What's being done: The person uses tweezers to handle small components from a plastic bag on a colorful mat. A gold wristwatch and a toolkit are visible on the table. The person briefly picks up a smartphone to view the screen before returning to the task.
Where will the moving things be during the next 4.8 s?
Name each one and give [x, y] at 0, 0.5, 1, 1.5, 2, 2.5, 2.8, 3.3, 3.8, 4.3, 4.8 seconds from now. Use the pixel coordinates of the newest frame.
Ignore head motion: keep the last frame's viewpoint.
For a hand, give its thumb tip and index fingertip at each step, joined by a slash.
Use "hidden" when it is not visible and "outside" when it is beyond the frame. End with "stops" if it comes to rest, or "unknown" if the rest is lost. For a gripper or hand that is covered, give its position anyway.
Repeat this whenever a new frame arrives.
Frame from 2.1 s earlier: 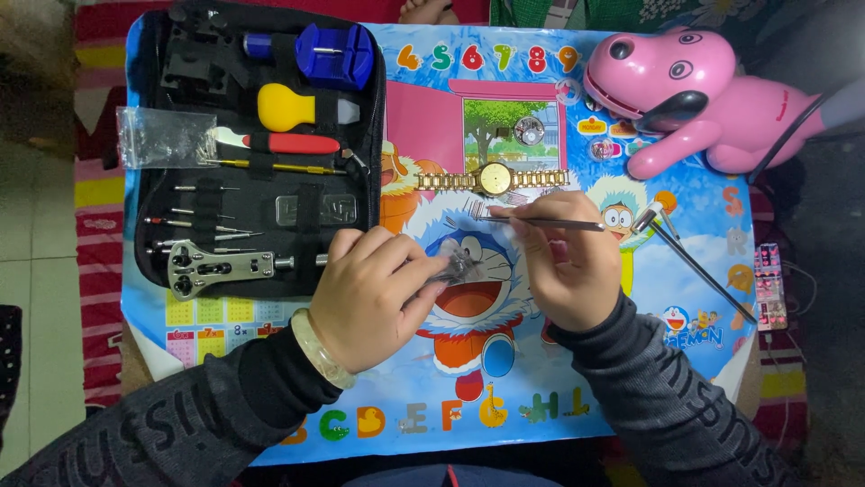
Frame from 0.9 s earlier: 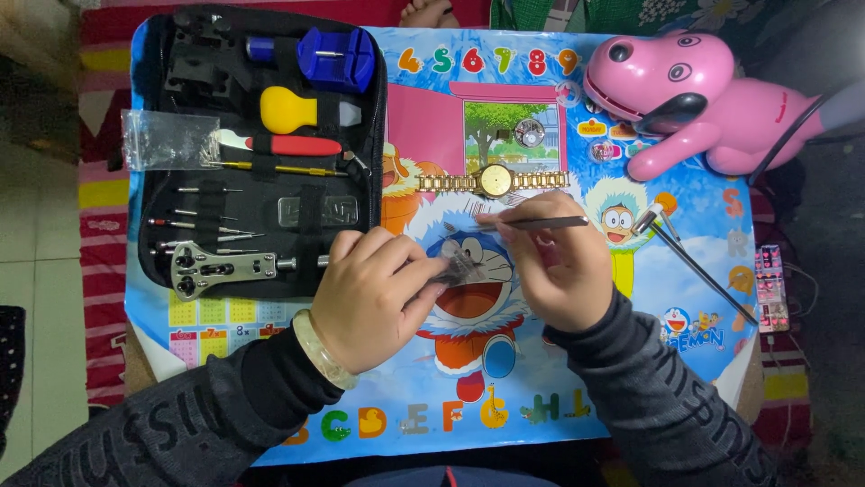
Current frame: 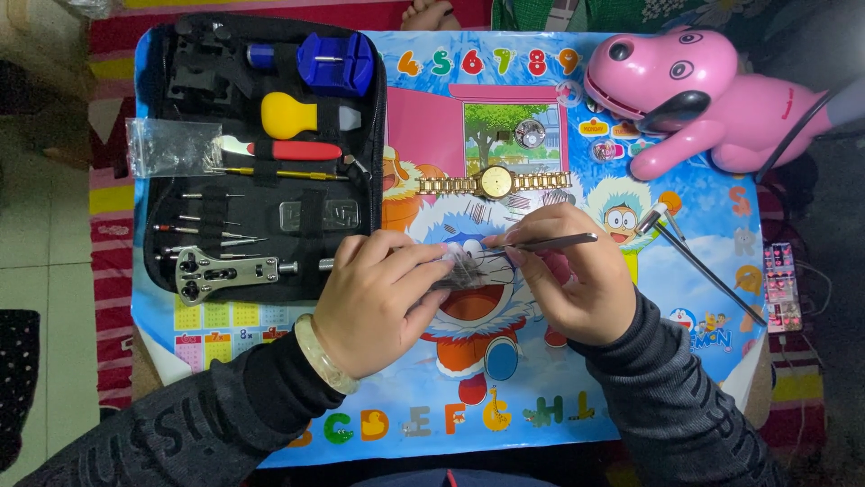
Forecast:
metal tweezers: [538, 245] [541, 244] [540, 243] [538, 249] [526, 258] [543, 249] [621, 188] [597, 192] [567, 198] [560, 200] [574, 203]
right hand: [516, 248]/[510, 242] [518, 250]/[514, 242] [517, 248]/[513, 240] [515, 259]/[512, 247] [511, 261]/[505, 257] [527, 252]/[519, 246] [596, 192]/[597, 182] [577, 194]/[577, 190] [540, 196]/[543, 191] [539, 199]/[542, 193] [554, 203]/[551, 202]

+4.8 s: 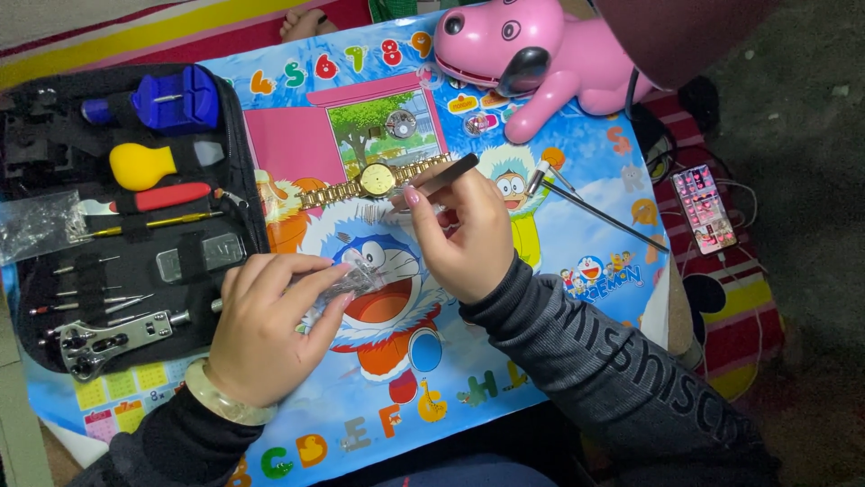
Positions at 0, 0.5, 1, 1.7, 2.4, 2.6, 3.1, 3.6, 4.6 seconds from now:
metal tweezers: [434, 184] [450, 252] [465, 319] [515, 308] [475, 295] [459, 227] [443, 264] [447, 248] [385, 233]
small clear plastic bag of watch pins: [349, 283] [345, 288] [350, 285] [360, 295] [370, 290] [369, 285] [362, 274] [363, 275] [367, 283]
left hand: [344, 295]/[345, 269] [351, 293]/[344, 272] [358, 292]/[353, 261] [368, 309]/[368, 275] [360, 299]/[368, 275] [358, 295]/[361, 286] [354, 284]/[354, 278] [358, 293]/[357, 287] [361, 300]/[361, 293]
right hand: [414, 189]/[414, 188] [395, 278]/[366, 269] [468, 330]/[468, 323] [508, 301]/[511, 290] [455, 284]/[432, 275] [429, 252]/[420, 237] [422, 276]/[414, 266] [419, 255]/[411, 256] [360, 225]/[356, 228]

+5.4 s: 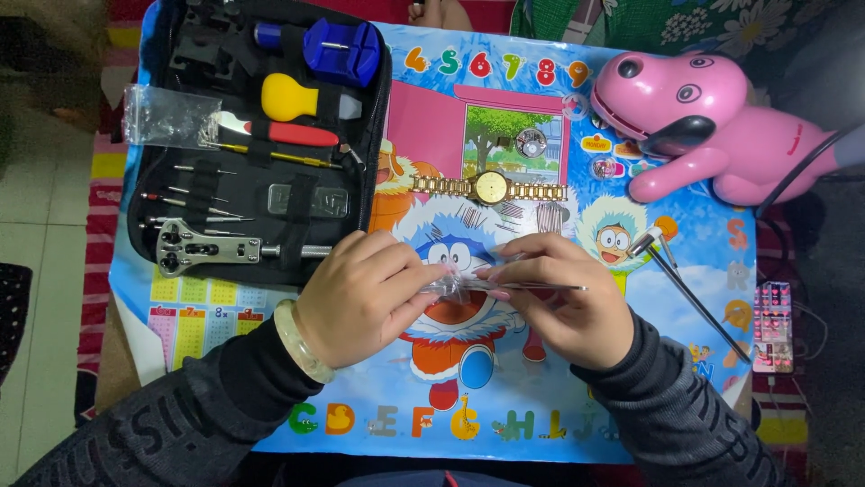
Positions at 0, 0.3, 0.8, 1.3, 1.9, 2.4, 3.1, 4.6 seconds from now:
metal tweezers: [524, 284] [539, 277] [524, 287] [557, 273] [555, 258] [558, 265] [554, 261] [496, 240]
left hand: [437, 293]/[444, 274] [437, 293]/[447, 273] [438, 296]/[448, 277] [438, 294]/[445, 279] [439, 295]/[445, 280] [439, 298]/[446, 281] [439, 298]/[445, 282] [440, 304]/[442, 293]
right hand: [501, 285]/[495, 280] [508, 278]/[504, 275] [494, 282]/[489, 284] [530, 271]/[525, 273] [531, 252]/[528, 255] [527, 262]/[523, 259] [527, 255]/[523, 256] [469, 226]/[465, 230]

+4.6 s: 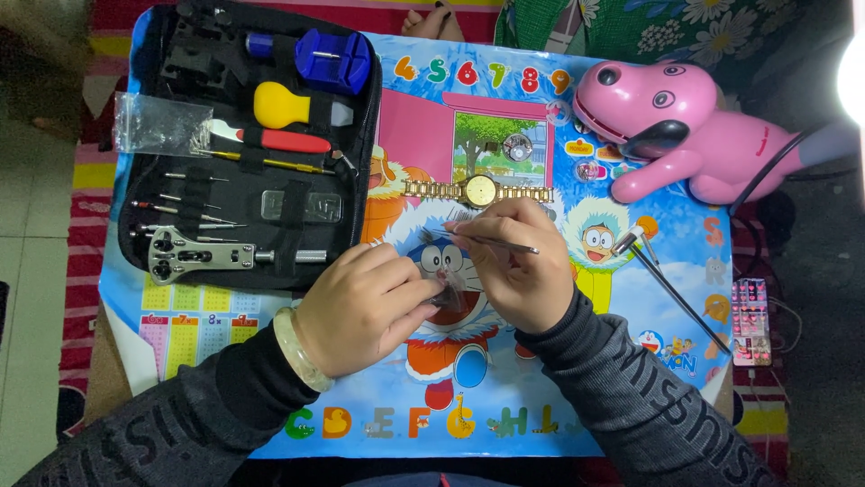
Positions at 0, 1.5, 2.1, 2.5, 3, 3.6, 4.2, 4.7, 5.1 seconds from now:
metal tweezers: [488, 241] [539, 255] [603, 221] [604, 221] [604, 222] [603, 226] [597, 228] stops
small clear plastic bag of watch pins: [441, 292] [425, 296] stops
left hand: [435, 305]/[436, 293] [408, 292]/[388, 296] [400, 287]/[410, 271] [399, 284]/[406, 256] [401, 299]/[413, 266] [378, 315]/[376, 291] [369, 327]/[353, 324] [353, 306]/[346, 300] [354, 288]/[342, 312]
right hand: [462, 227]/[458, 231] [514, 246]/[511, 251] [577, 208]/[583, 212] [579, 210]/[582, 214] [577, 211]/[581, 215] [575, 216]/[578, 218] [568, 219]/[572, 224] stops

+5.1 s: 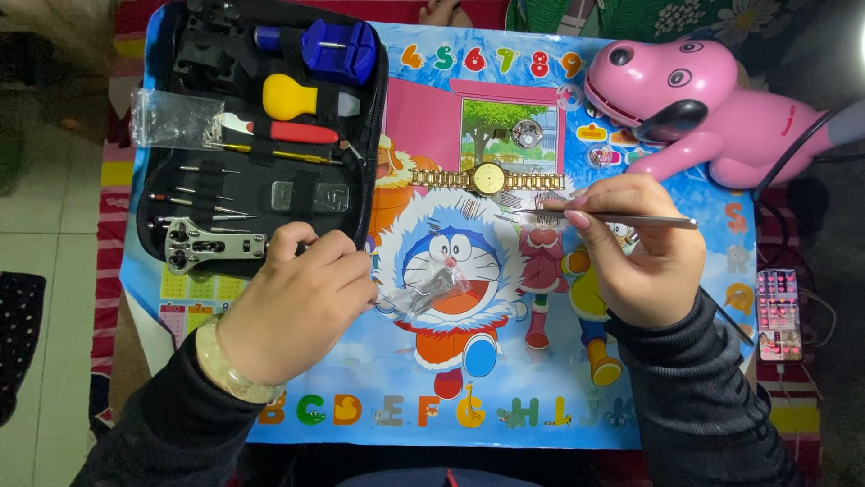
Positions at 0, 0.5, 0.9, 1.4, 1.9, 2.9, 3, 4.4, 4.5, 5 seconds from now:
metal tweezers: [607, 216] [607, 219] [556, 240] [517, 256] [523, 248] [624, 202] [622, 202] [519, 268] [516, 271] [516, 262]
left hand: [362, 279]/[351, 303] [353, 240]/[360, 275] [420, 234]/[409, 258] [430, 223]/[420, 229] [434, 230]/[422, 222] [428, 218]/[418, 222] [429, 220]/[419, 221] [456, 305]/[431, 268] [457, 304]/[433, 268] [458, 290]/[439, 265]
right hand: [578, 207]/[583, 211] [573, 211]/[580, 213] [522, 239]/[533, 233] [490, 249]/[488, 249] [501, 239]/[496, 241] [604, 197]/[606, 195] [603, 198]/[603, 196] [495, 269]/[492, 265] [490, 273]/[486, 267] [489, 263]/[486, 262]

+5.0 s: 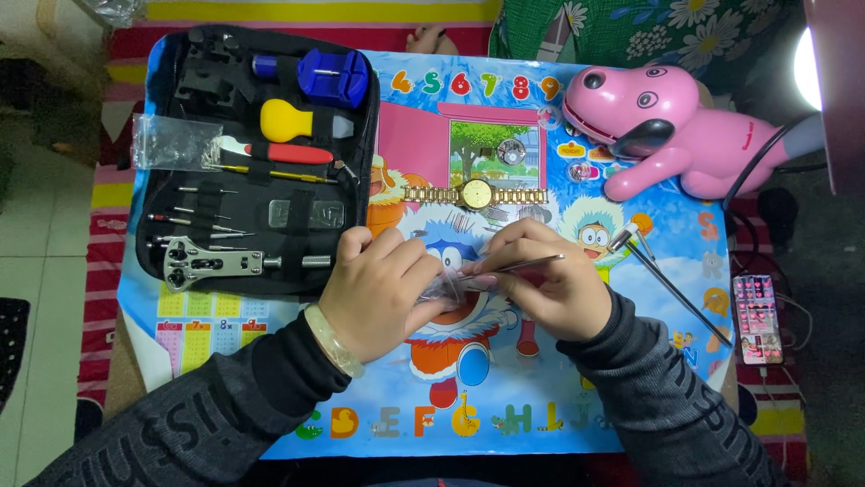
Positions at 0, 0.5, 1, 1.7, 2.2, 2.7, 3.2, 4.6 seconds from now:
metal tweezers: [507, 269] [517, 259] [519, 258] [635, 212] [624, 215] [604, 214] [603, 216] [569, 234]
right hand: [481, 271]/[479, 271] [489, 260]/[491, 261] [497, 258]/[497, 259] [609, 205]/[607, 204] [595, 209]/[600, 210] [580, 207]/[584, 206] [579, 209]/[582, 207] [541, 232]/[543, 236]

